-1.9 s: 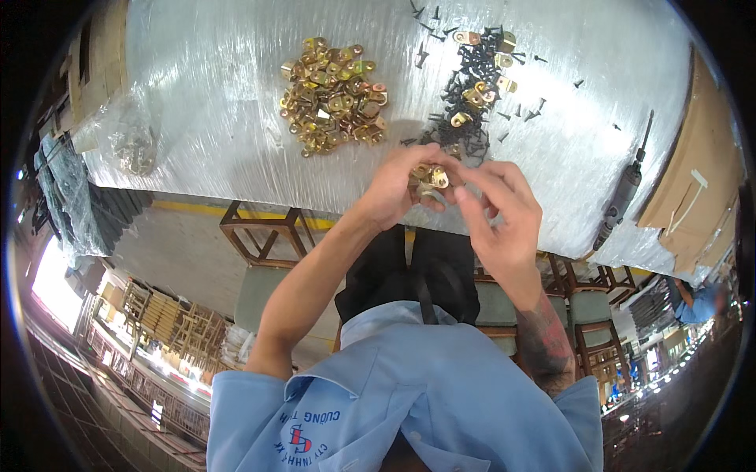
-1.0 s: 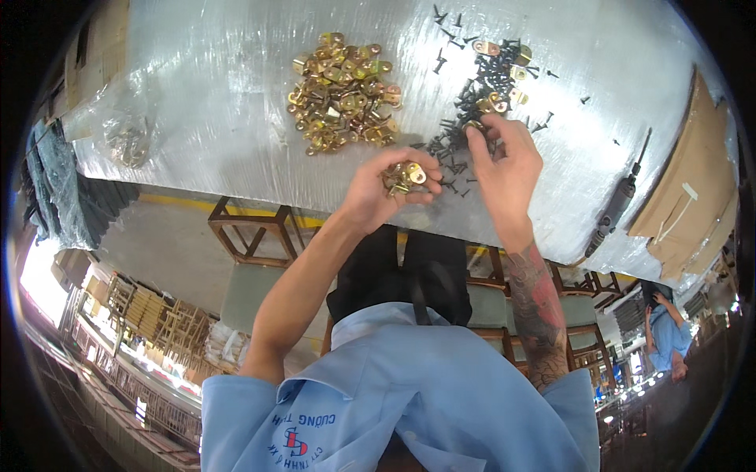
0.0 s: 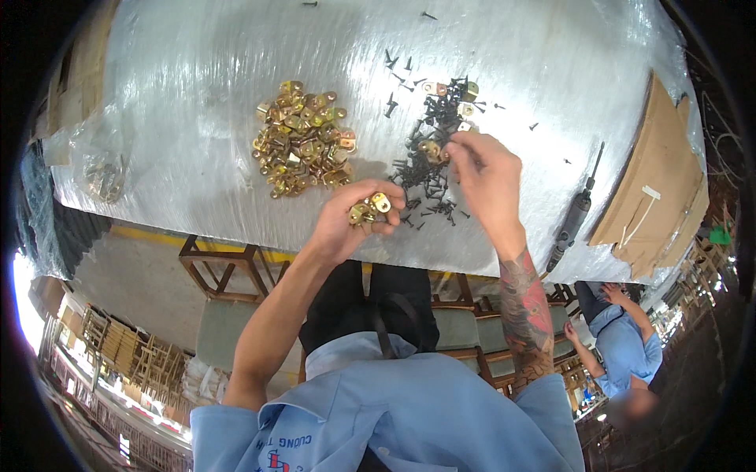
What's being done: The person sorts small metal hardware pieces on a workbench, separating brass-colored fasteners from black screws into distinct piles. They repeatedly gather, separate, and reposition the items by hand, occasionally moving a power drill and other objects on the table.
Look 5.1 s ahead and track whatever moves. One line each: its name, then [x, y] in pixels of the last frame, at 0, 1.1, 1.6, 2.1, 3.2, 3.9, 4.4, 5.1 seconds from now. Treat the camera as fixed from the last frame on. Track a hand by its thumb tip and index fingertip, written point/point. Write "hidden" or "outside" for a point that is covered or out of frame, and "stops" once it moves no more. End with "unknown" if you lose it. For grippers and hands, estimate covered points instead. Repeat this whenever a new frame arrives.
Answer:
handful of brass brackets: [370, 209] [386, 190] [378, 188] [386, 178] [375, 172] [381, 166] [367, 157] [265, 139]
brass angle bracket: [470, 91] [470, 91] [472, 109] [440, 173] hidden hidden hidden hidden
left hand: [369, 182]/[396, 192] [378, 163]/[411, 162] [369, 161]/[404, 161] [374, 148]/[414, 147] [364, 142]/[398, 151] [370, 136]/[403, 141] [352, 121]/[376, 131] [225, 127]/[269, 107]
right hand: [453, 148]/[455, 136] [456, 161]/[460, 141] [471, 113]/[475, 101] [456, 192]/[447, 175] [448, 166]/[452, 153] [450, 91]/[458, 87] [489, 135]/[492, 123] [531, 152]/[531, 147]

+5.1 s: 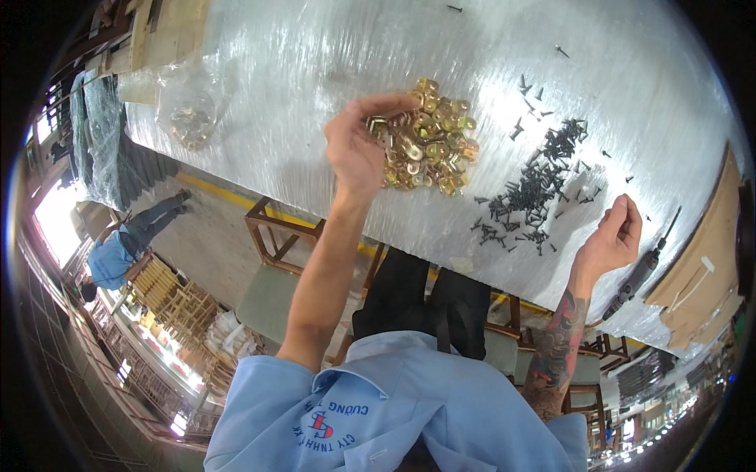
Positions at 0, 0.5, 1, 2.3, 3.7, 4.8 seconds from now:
left hand: [351, 105]/[398, 97] [423, 149]/[426, 117] [386, 132]/[395, 113] [388, 116]/[388, 86] [511, 67]/[509, 58] [532, 219]/[537, 164]
right hand: [622, 201]/[622, 196] [521, 183]/[527, 176] [432, 173]/[433, 163] [557, 182]/[552, 182] [624, 144]/[622, 133] [643, 172]/[644, 171]

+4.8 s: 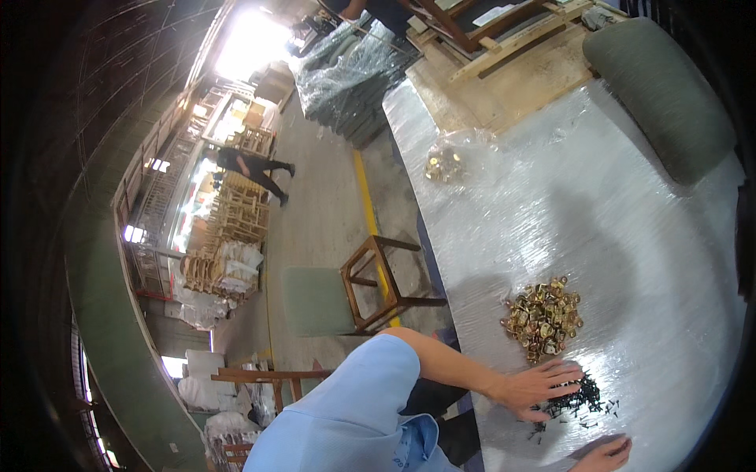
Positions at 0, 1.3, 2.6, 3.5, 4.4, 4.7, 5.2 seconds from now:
pile of black screws: [575, 396] [562, 392] [571, 396] [575, 396] [566, 394] [564, 394] [560, 395]
left hand: [544, 415]/[578, 383] [536, 416]/[576, 370] [547, 410]/[580, 372] [545, 413]/[582, 376] [561, 398]/[587, 372] [560, 391]/[584, 369] [558, 393]/[581, 375]
right hand: [628, 437]/[629, 438] [576, 389]/[586, 377] [574, 442]/[582, 435] [586, 413]/[602, 407] [579, 394]/[590, 388] [577, 381]/[587, 371] [581, 416]/[583, 408]

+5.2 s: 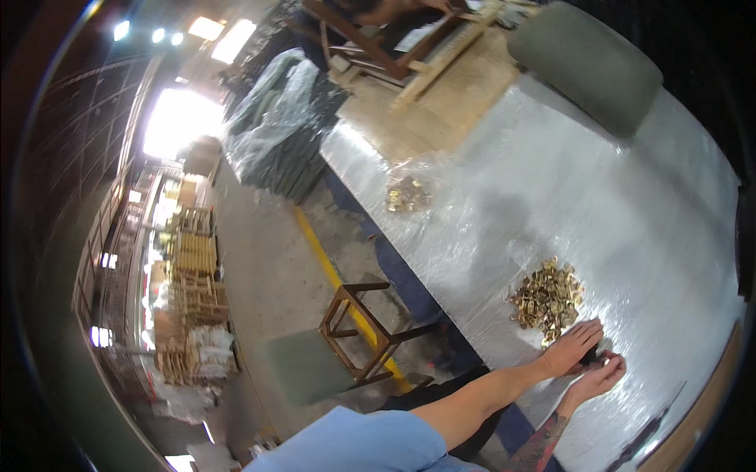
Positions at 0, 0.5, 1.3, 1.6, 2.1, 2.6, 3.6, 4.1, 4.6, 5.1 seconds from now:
left hand: [586, 355]/[598, 329] [589, 369]/[605, 337] [593, 357]/[604, 344] [592, 348]/[595, 345] [590, 344]/[596, 340] [591, 335]/[594, 325] [581, 363]/[603, 328] [600, 331]/[610, 321] [539, 333]/[553, 317] [555, 332]/[563, 326]
right hand: [617, 359]/[614, 353] [610, 410]/[609, 411] [600, 398]/[601, 407] [598, 394]/[603, 401] [603, 393]/[608, 403] stops

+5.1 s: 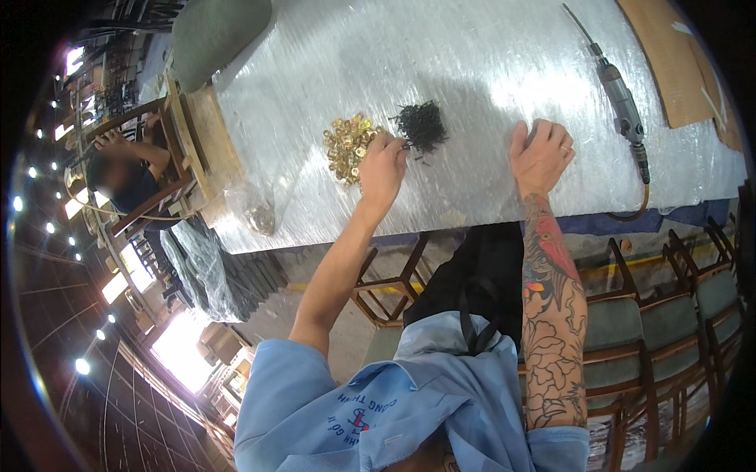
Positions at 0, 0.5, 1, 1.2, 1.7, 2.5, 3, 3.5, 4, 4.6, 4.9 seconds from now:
left hand: [404, 154]/[402, 143] [411, 150]/[405, 141] [408, 152]/[404, 146] [415, 137]/[411, 130] [425, 151]/[411, 135] [426, 155]/[416, 147] [422, 153]/[418, 149] [413, 140]/[412, 140] [411, 130]/[409, 124] [431, 164]/[427, 156] [430, 163]/[428, 155]

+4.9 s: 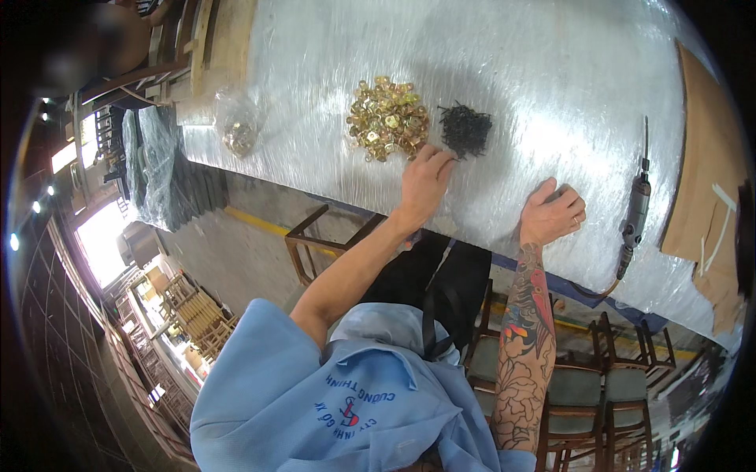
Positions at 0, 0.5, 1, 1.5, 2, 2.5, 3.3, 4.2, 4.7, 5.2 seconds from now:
left hand: [450, 165]/[452, 156] [459, 138]/[459, 125] [437, 109]/[438, 104] [445, 118]/[445, 109] [445, 131]/[445, 113] [458, 126]/[456, 122] [295, 190]/[298, 185] [341, 235]/[349, 238] [361, 223]/[368, 226] [364, 202]/[371, 203]
right hand: [552, 180]/[565, 188] [552, 181]/[565, 190] [551, 180]/[563, 189] [557, 179]/[571, 190] [558, 182]/[573, 193] [549, 180]/[562, 189] [553, 172]/[564, 178] [488, 140]/[493, 140] [496, 145]/[502, 142] [498, 117]/[503, 113]

